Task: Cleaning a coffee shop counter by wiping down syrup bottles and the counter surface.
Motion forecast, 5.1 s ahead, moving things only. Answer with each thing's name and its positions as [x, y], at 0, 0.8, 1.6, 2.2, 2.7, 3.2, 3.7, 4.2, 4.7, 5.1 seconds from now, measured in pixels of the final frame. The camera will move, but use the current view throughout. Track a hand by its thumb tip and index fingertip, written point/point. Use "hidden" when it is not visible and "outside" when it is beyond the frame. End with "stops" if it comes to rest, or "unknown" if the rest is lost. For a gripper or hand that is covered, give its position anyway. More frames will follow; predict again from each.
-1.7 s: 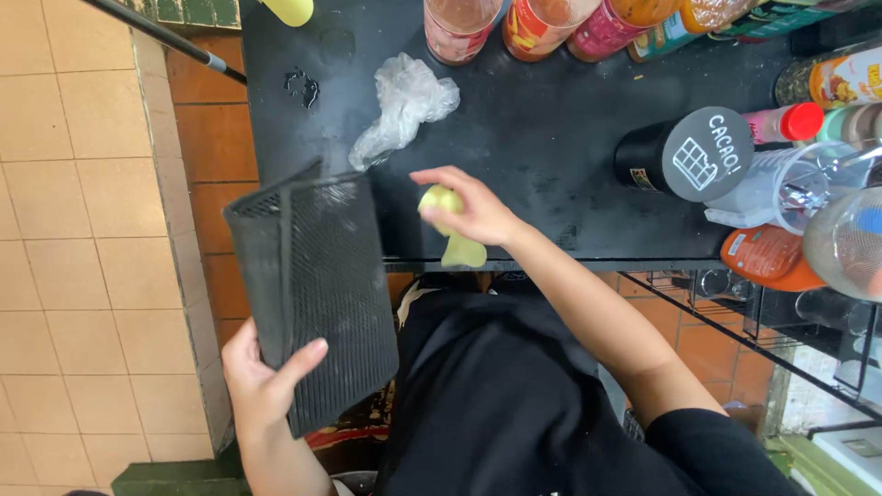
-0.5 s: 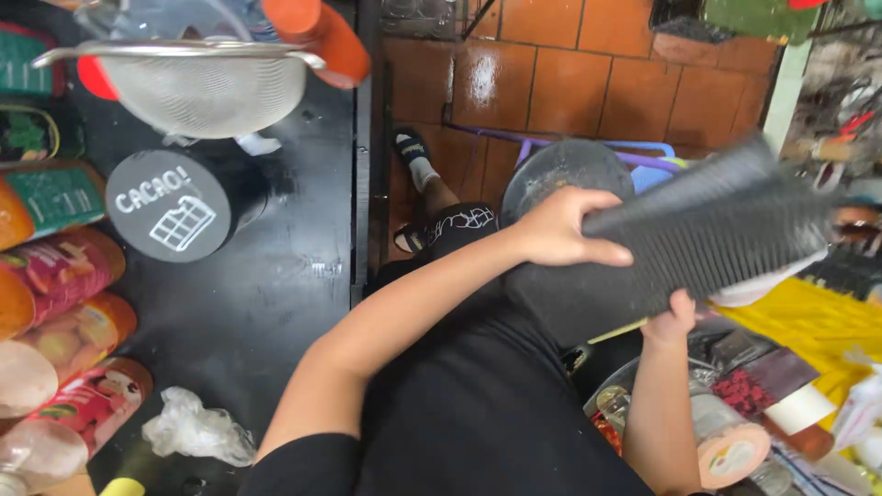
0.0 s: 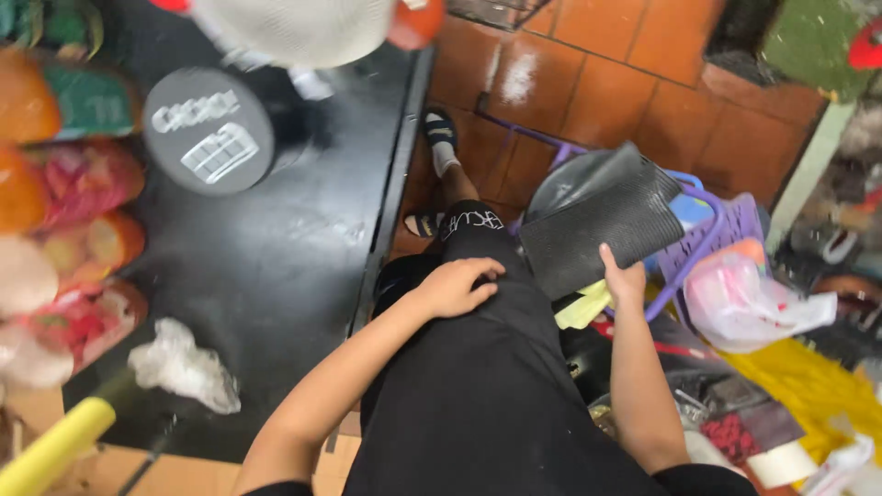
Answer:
black ribbed rubber bar mat: [601, 226] [544, 233] [544, 233] [544, 233] hidden hidden hidden hidden hidden hidden
crumpled clear plastic bag: [182, 366] [150, 364] [595, 232] [561, 255] hidden hidden hidden hidden hidden hidden
yellow cleaning cloth: [584, 306] [355, 300] [497, 274] [621, 252] [194, 313] [99, 455] [176, 435] [182, 459] [179, 432] [164, 482]
left hand: [491, 290]/[497, 272] [139, 423]/[122, 411] [344, 314]/[344, 279] [333, 337]/[319, 295] [195, 327]/[180, 313] outside [170, 468]/[177, 458] [193, 447]/[168, 468] [202, 427]/[163, 435] [175, 448]/[143, 481]
right hand: [599, 249]/[621, 255] [325, 301]/[313, 269] [598, 247]/[613, 231] [585, 256]/[604, 192] [220, 282]/[189, 261] [189, 372]/[184, 364] [156, 387]/[135, 380] [200, 380]/[174, 360] [203, 367]/[187, 349] [214, 372]/[200, 360]

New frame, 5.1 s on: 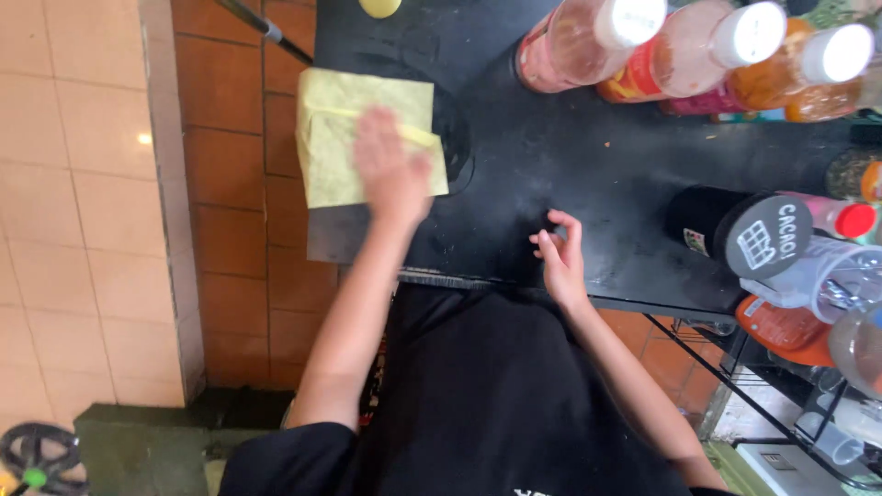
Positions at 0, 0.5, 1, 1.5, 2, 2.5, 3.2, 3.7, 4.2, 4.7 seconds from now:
yellow cleaning cloth: [369, 138] [398, 203] [474, 233] [503, 241] [499, 119] [484, 203] [419, 233] [490, 220] [603, 217] [569, 240]
left hand: [423, 158]/[379, 114] [423, 217]/[393, 181] [485, 259]/[478, 214] [518, 265]/[510, 222] [519, 127]/[510, 71] [494, 211]/[487, 162] [439, 259]/[420, 218] [511, 252]/[516, 217] [474, 252]/[495, 245] [426, 233]/[436, 222]
right hand: [542, 235]/[551, 215] [528, 237]/[530, 221] [570, 261]/[569, 246] [592, 256]/[591, 241] [595, 275]/[593, 261] [568, 274]/[563, 265] [558, 262]/[550, 254] [577, 257]/[568, 246] [577, 222]/[622, 188] [557, 253]/[583, 213]

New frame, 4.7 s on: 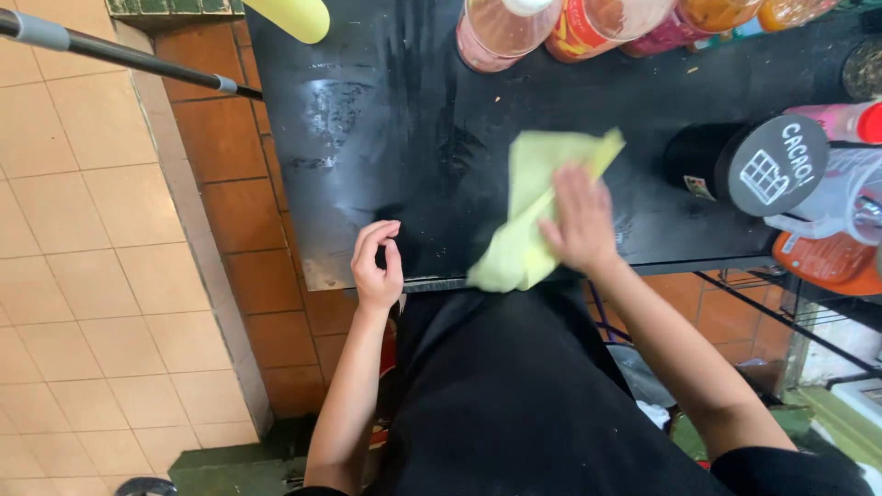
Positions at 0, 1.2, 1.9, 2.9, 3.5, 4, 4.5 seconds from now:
yellow cleaning cloth: [543, 207] [365, 232] [435, 236] [560, 223] [594, 118] [388, 215] [379, 170]
syrup bottle with pink-red label and white cap: [502, 30] [502, 30] [502, 30] [437, 107] [327, 251] [249, 297] [287, 262]
left hand: [389, 240]/[395, 227] [280, 242]/[264, 229] [398, 139]/[363, 87] [470, 140]/[410, 67] [389, 252]/[290, 223] [296, 290]/[206, 282] [315, 272]/[237, 238]
right hand: [534, 224]/[550, 176] [401, 239]/[369, 207] [435, 264]/[440, 218] [618, 200]/[574, 192] [593, 127]/[587, 140] [395, 254]/[374, 215] [378, 213]/[361, 172]

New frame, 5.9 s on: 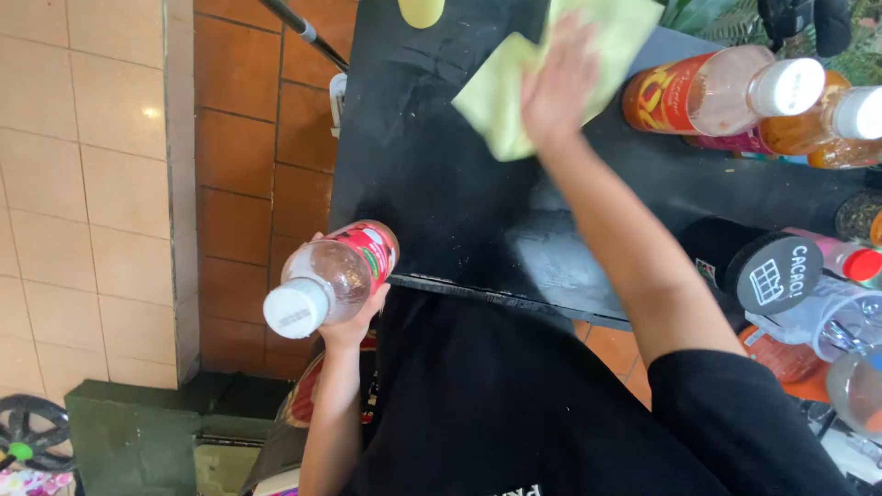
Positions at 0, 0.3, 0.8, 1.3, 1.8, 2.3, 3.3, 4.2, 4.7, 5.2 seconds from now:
yellow cleaning cloth: [554, 72] [470, 222] [463, 172] [539, 179] [537, 180] [388, 50] [505, 26] [485, 226] [472, 239] [535, 189]
syrup bottle with pink-red label and white cap: [338, 273] [347, 262] [368, 237] [390, 189] stops
roll of yellow wipes: [422, 11] [422, 11] [422, 11] [422, 11] outside [284, 136] [272, 194] [268, 213] [271, 214] [269, 205]
left hand: [386, 287]/[305, 252] [392, 278]/[315, 238] [411, 258]/[347, 213] [359, 242]/[322, 179] [464, 13]/outside [344, 140]/[310, 112] [326, 191]/[295, 169] [333, 212]/[300, 186] [329, 213]/[310, 196] [330, 211]/[312, 193]
right hand: [525, 81]/[554, 32] [475, 235]/[453, 191] [459, 207]/[449, 155] [520, 198]/[527, 147] [521, 199]/[528, 147] [380, 101]/[366, 47] [487, 24]/outside [475, 248]/[472, 211] [466, 253]/[475, 216] [504, 208]/[527, 171]

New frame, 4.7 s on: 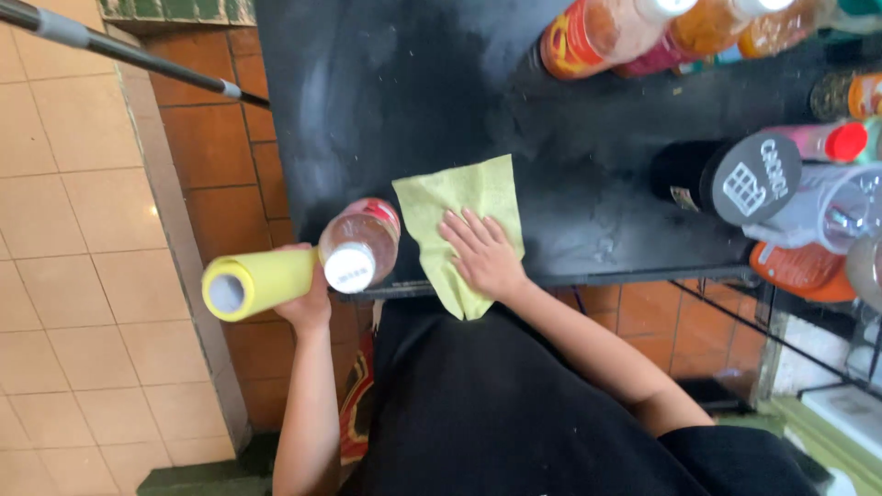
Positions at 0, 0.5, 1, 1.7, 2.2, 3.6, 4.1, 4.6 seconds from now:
yellow cleaning cloth: [462, 231] [502, 163] [576, 171] outside outside [314, 214] [435, 248] [453, 116]
roll of yellow wipes: [262, 280] [257, 271] [268, 274] [255, 298] [261, 313] [256, 300] [254, 277] [259, 278]
left hand: [318, 258]/[294, 249] [317, 256]/[294, 246] [314, 258]/[281, 241] [288, 257]/[250, 252] [279, 268]/[243, 270] [276, 278]/[240, 278] [281, 261]/[255, 258] [286, 257]/[253, 251]
right hand: [461, 247]/[456, 209] [480, 191]/[488, 148] [541, 197]/[554, 159] [395, 17]/outside [309, 19]/outside [317, 245]/[285, 226] [460, 261]/[424, 243] [450, 151]/[440, 109]

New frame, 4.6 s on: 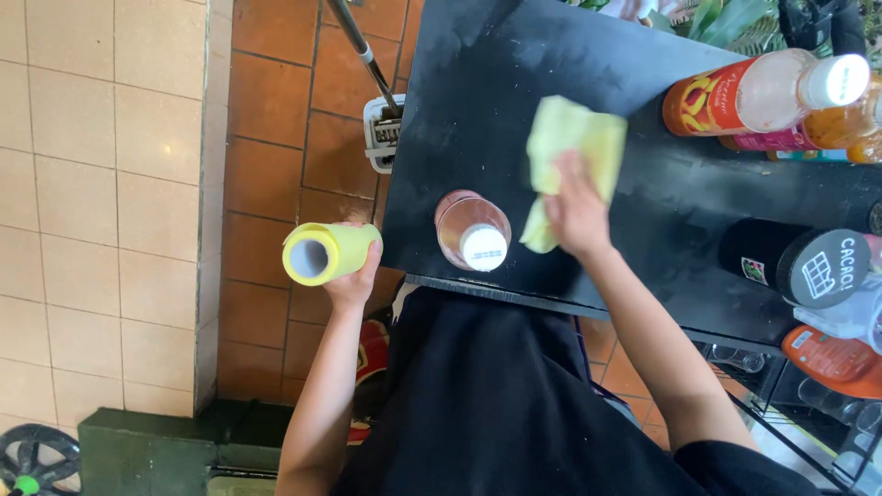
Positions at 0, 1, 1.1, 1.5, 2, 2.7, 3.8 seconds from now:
yellow cleaning cloth: [572, 168] [583, 21] [556, 4] [514, 76] [542, 100] [612, 276] [661, 292]
roll of yellow wipes: [332, 252] [338, 282] [337, 275] [342, 267] [336, 243] [456, 162] [571, 185]
left hand: [376, 243]/[349, 228] [382, 245]/[350, 232] [382, 242]/[352, 230] [392, 239]/[363, 222] [403, 220]/[369, 192] [487, 198]/[497, 142] outside
right hand: [555, 198]/[563, 158] [561, 46]/outside [533, 20]/outside [522, 115]/[515, 63] [528, 141]/[535, 83] [595, 300]/[607, 263] [648, 316]/[658, 279]

